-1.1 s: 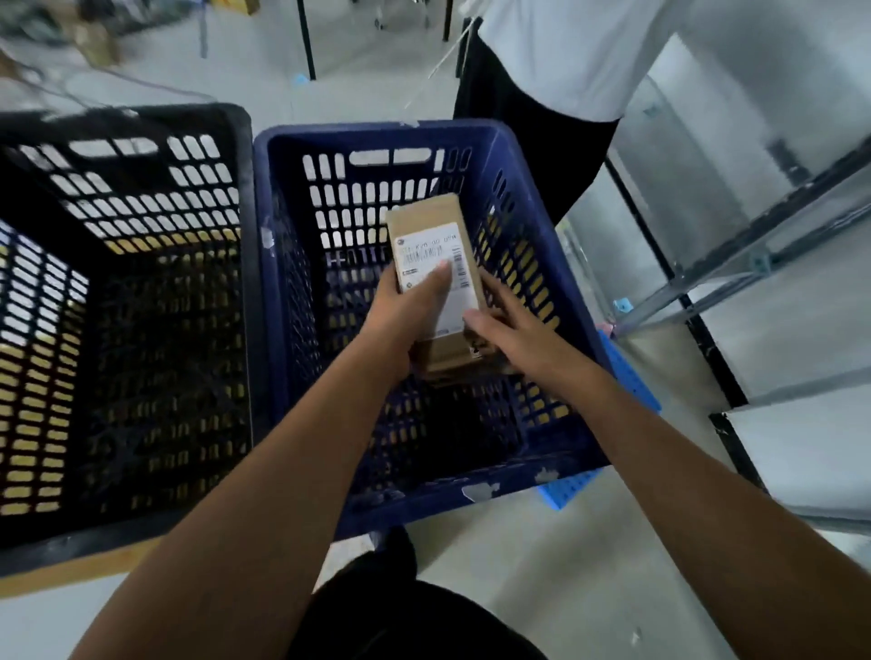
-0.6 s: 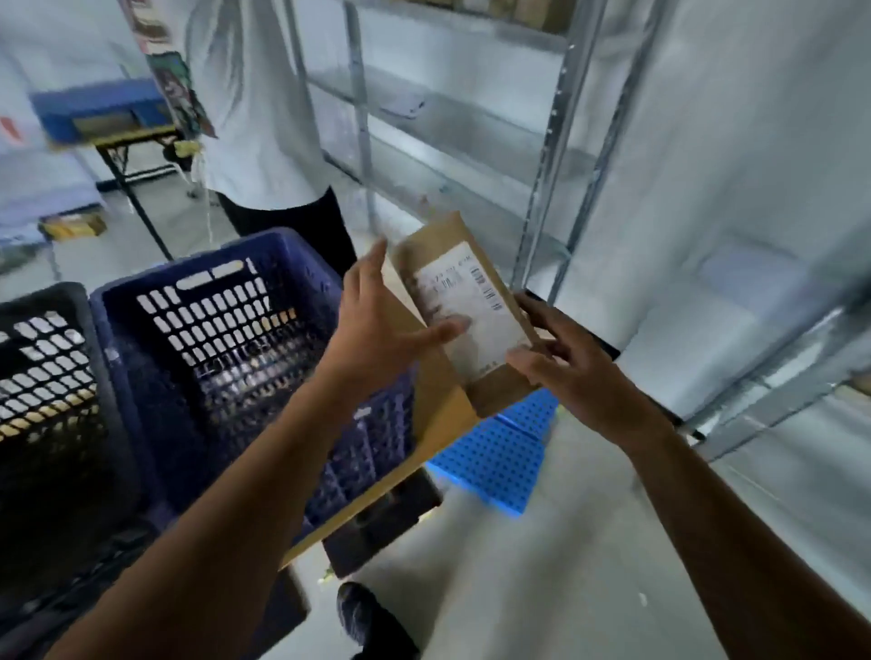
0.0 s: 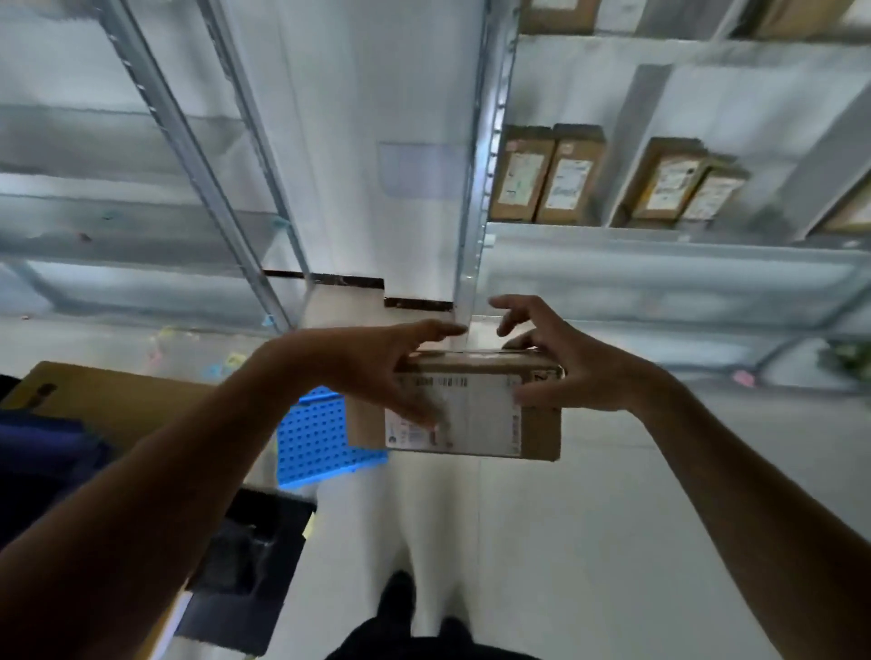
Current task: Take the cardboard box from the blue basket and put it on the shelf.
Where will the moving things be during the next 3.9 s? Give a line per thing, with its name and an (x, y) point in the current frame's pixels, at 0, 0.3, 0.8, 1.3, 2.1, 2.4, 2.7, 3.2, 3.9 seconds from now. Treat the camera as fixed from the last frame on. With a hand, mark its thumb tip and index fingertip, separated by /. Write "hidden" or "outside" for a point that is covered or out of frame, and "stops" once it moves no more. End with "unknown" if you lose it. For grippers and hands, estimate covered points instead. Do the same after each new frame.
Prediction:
narrow cardboard box with white label: (456, 406) (511, 380) (606, 311) outside outside outside outside outside outside
left hand: (430, 418)/(460, 328) (497, 394)/(521, 324) (595, 312)/(593, 265) (840, 264)/(812, 222) outside outside outside outside outside
right hand: (506, 391)/(487, 307) (568, 338)/(607, 265) (617, 305)/(668, 274) outside outside outside outside outside outside

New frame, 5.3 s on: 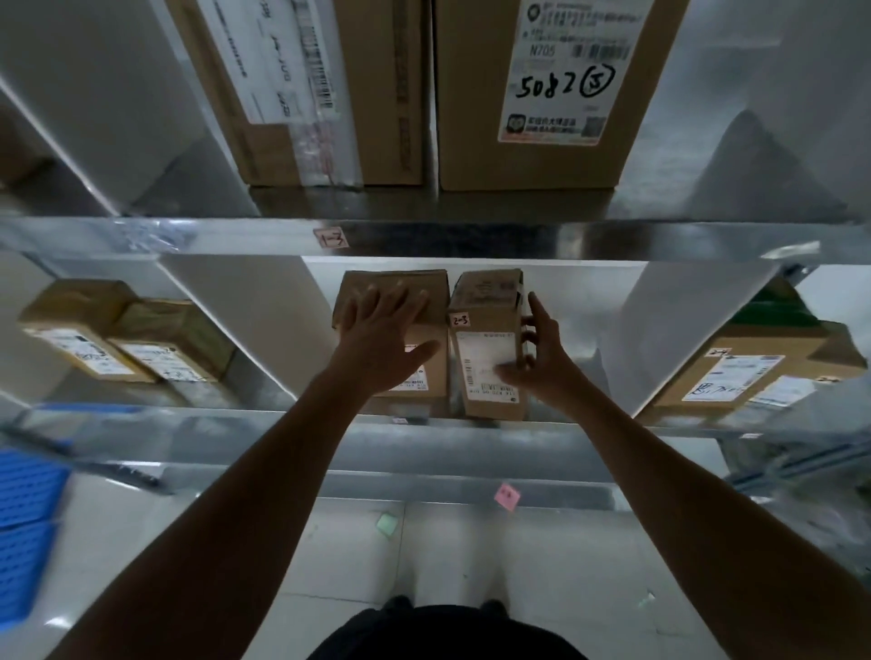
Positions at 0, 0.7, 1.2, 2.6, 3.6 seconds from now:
narrow cardboard box with white label: (487, 346) (485, 334) (480, 336) (470, 337) (459, 346)
left hand: (435, 344)/(420, 292) (434, 347)/(422, 292) (404, 301)/(389, 273) (405, 331)/(393, 289) (396, 327)/(388, 286)
right hand: (489, 373)/(526, 297) (479, 333)/(517, 285) (470, 319)/(483, 275) (458, 335)/(479, 293) (447, 341)/(473, 292)

